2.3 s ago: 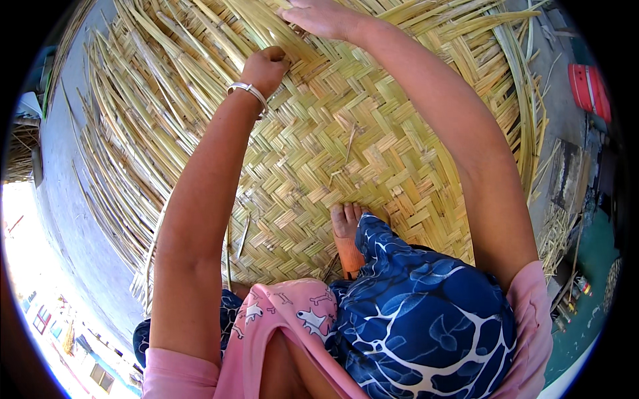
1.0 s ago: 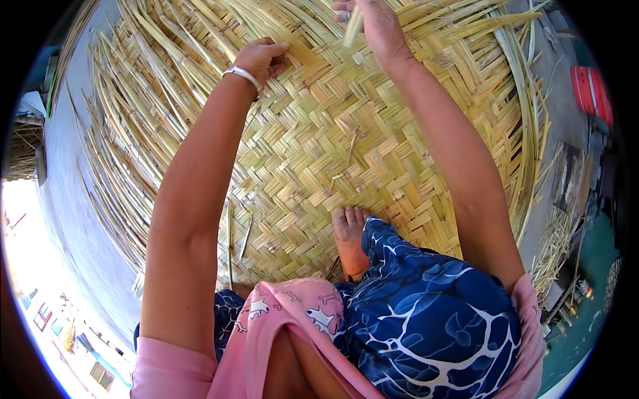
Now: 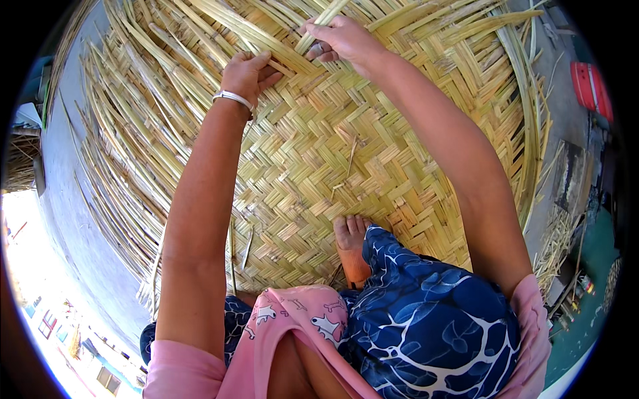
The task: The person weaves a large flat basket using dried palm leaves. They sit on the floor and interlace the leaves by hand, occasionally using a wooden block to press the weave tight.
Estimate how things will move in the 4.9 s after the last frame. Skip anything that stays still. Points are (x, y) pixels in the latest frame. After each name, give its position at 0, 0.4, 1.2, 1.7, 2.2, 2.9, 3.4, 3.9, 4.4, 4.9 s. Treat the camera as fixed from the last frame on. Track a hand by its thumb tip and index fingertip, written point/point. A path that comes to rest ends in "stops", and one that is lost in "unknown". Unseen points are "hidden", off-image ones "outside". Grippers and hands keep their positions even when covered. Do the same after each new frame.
long pale palm strip: (329, 14) (336, 23) (298, 27) (321, 23) (315, 20) (300, 15) (285, 15) (297, 17) (313, 20) (313, 24)
bunch of flat yellow palm strips: (258, 38) (269, 36) (275, 36) (302, 28) (299, 27) (286, 27) (267, 33) (265, 37) (275, 37) (280, 38)
small grey hand tool: (316, 50) (342, 32) hidden hidden hidden hidden hidden hidden hidden hidden
left hand: (267, 51)/(267, 54) (261, 30)/(278, 36) (272, 35)/(276, 40) (280, 48)/(271, 49) (285, 56)/(279, 53) (281, 67)/(275, 64) (274, 75)/(283, 64) (288, 70)/(281, 64) (284, 60)/(283, 67) (293, 66)/(287, 73)
right hand: (308, 26)/(304, 31) (334, 8)/(332, 17) (289, 46)/(294, 35) (310, 36)/(312, 31) (305, 35)/(307, 31) (299, 31)/(296, 17) (291, 38)/(292, 23) (268, 8)/(260, 8) (278, 2)/(273, 3) (281, 16)/(264, 14)

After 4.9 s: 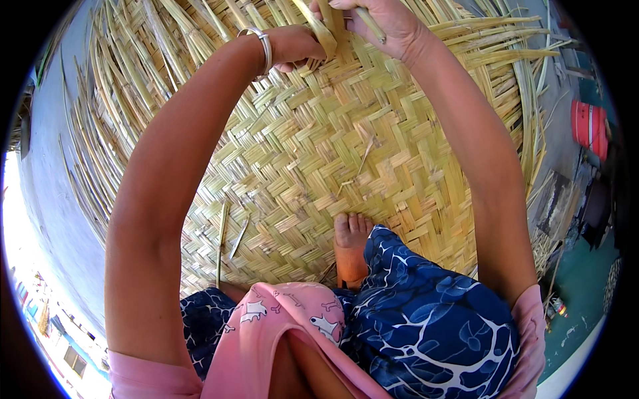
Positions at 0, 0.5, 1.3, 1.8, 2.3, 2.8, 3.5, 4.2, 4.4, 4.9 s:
long pale palm strip: (365, 18) (375, 12) outside outside (306, 7) (303, 12) (244, 12) outside outside (334, 3)
bunch of flat yellow palm strips: (327, 22) (345, 20) (342, 12) (342, 18) (340, 24) (333, 26) (332, 25) (321, 14) stops
left hand: (326, 55)/(315, 60) (309, 44)/(299, 32) (311, 32)/(300, 38) (313, 37)/(305, 39) (308, 35)/(302, 39) (309, 36)/(305, 39) (301, 32)/(302, 37) (325, 53)/(331, 50) (329, 49)/(330, 45) (325, 58)/(319, 45)
right hand: (337, 1)/outside outside (319, 13)/(314, 15) (318, 33)/(310, 35) (325, 45)/(310, 44) (329, 57)/(320, 51) (316, 42)/(316, 36) (333, 21)/(325, 21) (335, 20)/(330, 19) (336, 18)/(324, 16)

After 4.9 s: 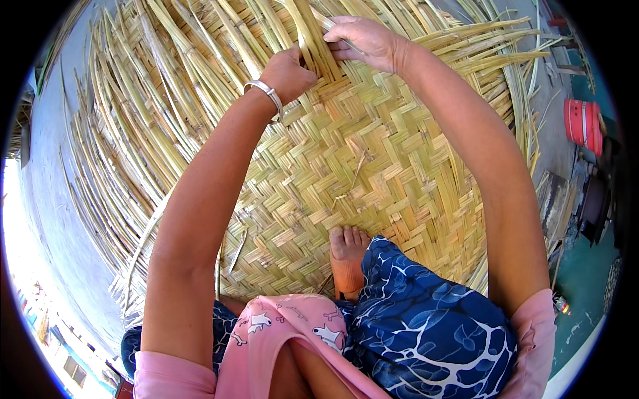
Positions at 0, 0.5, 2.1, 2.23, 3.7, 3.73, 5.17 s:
long pale palm strip: (321, 19) (324, 18) outside outside outside outside hidden
bunch of flat yellow palm strips: (310, 34) (310, 35) (331, 16) (327, 15) outside outside (313, 33)
left hand: (315, 75)/(309, 62) (306, 76)/(297, 65) (296, 41)/(308, 44) (299, 38)/(308, 47) (331, 58)/(331, 50) (329, 57)/(328, 47) (302, 84)/(298, 69)
right hand: (324, 35)/(313, 33) (330, 37)/(321, 38) (331, 32)/(321, 33) (327, 30)/(317, 31) outside outside unknown

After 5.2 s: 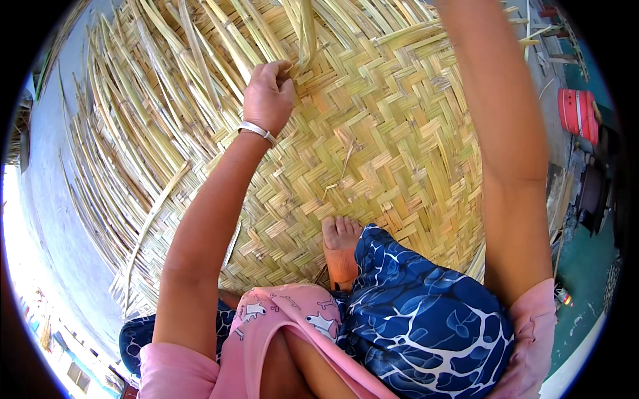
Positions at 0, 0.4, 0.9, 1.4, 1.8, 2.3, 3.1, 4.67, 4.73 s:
thin tan palm strip: (198, 55) (198, 55) (198, 55) (198, 55) (198, 55) (198, 55) (198, 55) (170, 36) (177, 28)
left hand: (292, 79)/(288, 66) (294, 80)/(287, 68) (300, 97)/(293, 75) (311, 67)/(292, 64) (299, 55)/(288, 67) (293, 56)/(288, 63) (306, 55)/(298, 55) (202, 72)/(201, 76) (201, 69)/(204, 71)

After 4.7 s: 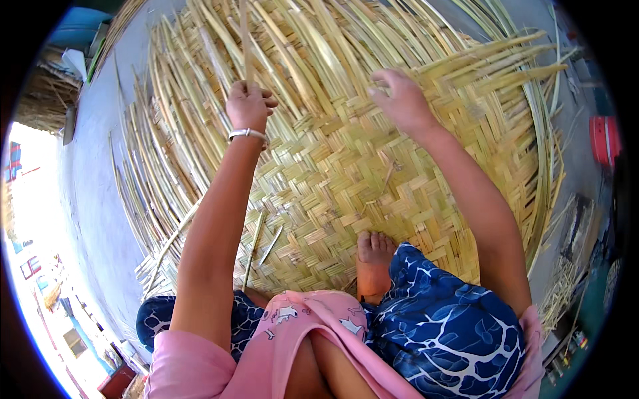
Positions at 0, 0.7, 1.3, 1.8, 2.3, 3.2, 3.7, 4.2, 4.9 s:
small grey hand tool: hidden (423, 76) (379, 76) (383, 82) (382, 90) hidden hidden hidden hidden
long yellow palm strip: hidden (487, 65) (420, 49) (416, 53) (408, 53) (416, 44) (350, 28) (355, 22) (368, 25)
left hand: (259, 82)/(261, 85) (341, 63)/(324, 61) (342, 69)/(340, 73) (334, 96)/(333, 90) (334, 104)/(338, 97) (388, 76)/(372, 78) (370, 62)/(361, 67) (363, 60)/(361, 69) (380, 77)/(376, 74)
right hand: (368, 90)/(373, 77) (427, 61)/(422, 60) (383, 58)/(377, 58) (382, 64)/(381, 65) (383, 72)/(383, 72) (414, 35)/(408, 42) (366, 48)/(374, 43) (364, 50)/(370, 44) (369, 44)/(365, 43)

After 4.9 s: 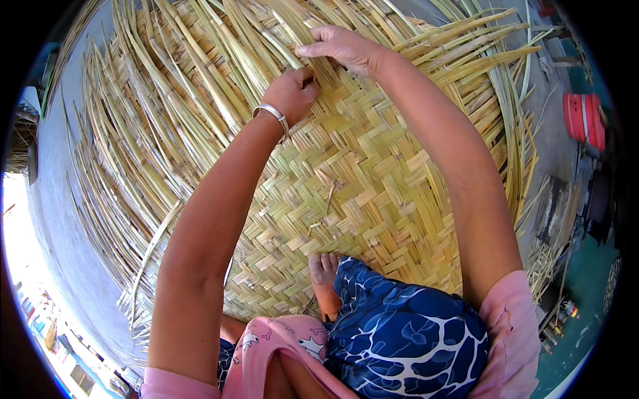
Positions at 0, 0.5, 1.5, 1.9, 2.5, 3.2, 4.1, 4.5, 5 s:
small grey hand tool: hidden hidden hidden (367, 126) hidden hidden (193, 197) (187, 202) (186, 203)
long yellow palm strip: (298, 25) (395, 33) (383, 46) hidden hidden hidden hidden hidden hidden
long yellow-green palm strip: hidden hidden hidden hidden (162, 224) (147, 217) (136, 147) (135, 163) (140, 170)
bunch of flat yellow palm strips: hidden hidden hidden hidden hidden hidden (128, 205) (130, 209) (137, 217)
left hand: (316, 84)/(313, 78) (312, 80)/(313, 77) (309, 111)/(305, 91) (271, 193)/(275, 169) (152, 236)/(151, 242) (98, 222)/(93, 217) (128, 215)/(130, 212) (130, 217)/(125, 214) (116, 206)/(136, 202)
right hand: (299, 48)/(296, 46) outside/(434, 0) (359, 54)/(369, 62) (359, 101)/(359, 102) (184, 196)/(183, 184) (183, 206)/(185, 200) (173, 189)/(183, 184) (165, 193)/(178, 189) (163, 197)/(177, 191)

